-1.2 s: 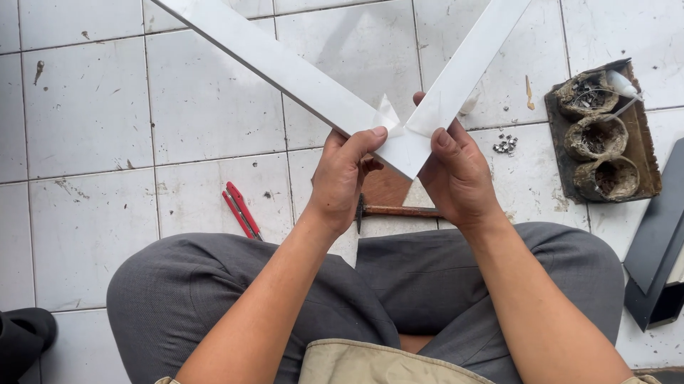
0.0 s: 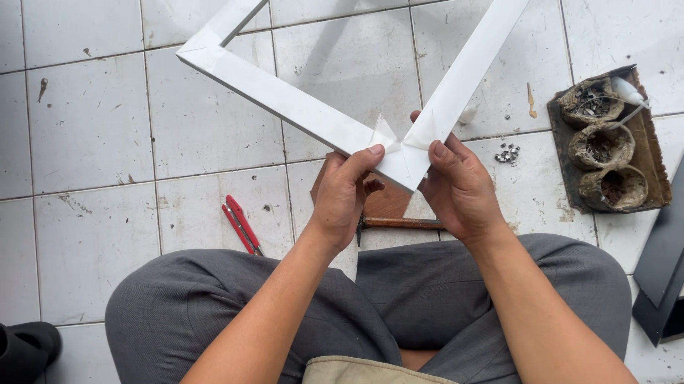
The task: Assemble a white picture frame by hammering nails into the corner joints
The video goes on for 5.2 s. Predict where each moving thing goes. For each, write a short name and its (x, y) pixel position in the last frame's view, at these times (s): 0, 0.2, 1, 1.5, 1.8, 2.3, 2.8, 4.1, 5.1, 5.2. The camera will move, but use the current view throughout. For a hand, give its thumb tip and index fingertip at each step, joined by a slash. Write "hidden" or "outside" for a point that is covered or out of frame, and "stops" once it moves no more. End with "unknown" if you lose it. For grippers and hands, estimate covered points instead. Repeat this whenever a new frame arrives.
white picture frame: (358, 53) (357, 54) (368, 49) (381, 60) (386, 64) (438, 70) (331, 106) (289, 95) stops
left hand: (382, 146)/(376, 146) (384, 146)/(377, 145) (373, 147)/(371, 147) (361, 160)/(365, 152) (395, 183)/(385, 168) (306, 151)/(337, 154) (330, 155)/(338, 148) (379, 204)/(375, 173) (357, 178)/(354, 174) (361, 178)/(356, 174)
right hand: (434, 146)/(417, 117) (434, 145)/(417, 117) (423, 144)/(410, 119) (386, 160)/(386, 141) (430, 142)/(406, 124) (538, 114)/(481, 90) (371, 185)/(344, 177) (374, 168)/(378, 167) (368, 171)/(372, 178) (364, 178)/(371, 180)

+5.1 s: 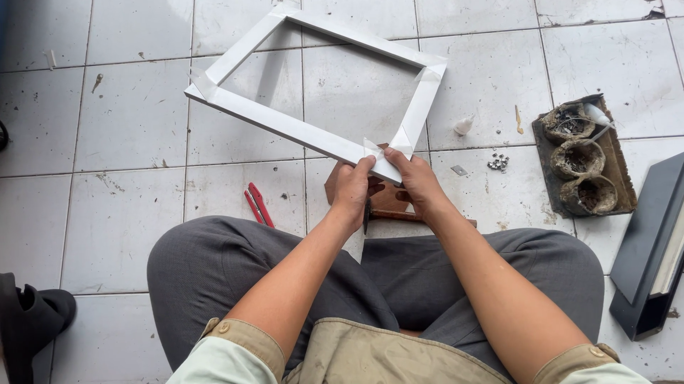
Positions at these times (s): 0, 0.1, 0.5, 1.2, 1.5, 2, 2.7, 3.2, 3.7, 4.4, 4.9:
white picture frame: (321, 89) (322, 88) (322, 86) (316, 86) (317, 87) (322, 83) (338, 79) (360, 46) (173, 40) outside outside
left hand: (373, 159)/(368, 161) (376, 159)/(371, 161) (367, 158)/(362, 163) (397, 160)/(368, 153) (344, 132)/(358, 146) (394, 156)/(375, 150) (365, 144)/(371, 156) (201, 97)/(143, 87) (37, 127)/(24, 138) outside outside
right hand: (383, 152)/(385, 163) (380, 155)/(384, 163) (394, 142)/(392, 161) (400, 142)/(381, 170) (403, 136)/(380, 166) (381, 174)/(382, 167) (408, 141)/(407, 130) (494, 160)/(486, 124) (401, 125)/(391, 85) outside outside

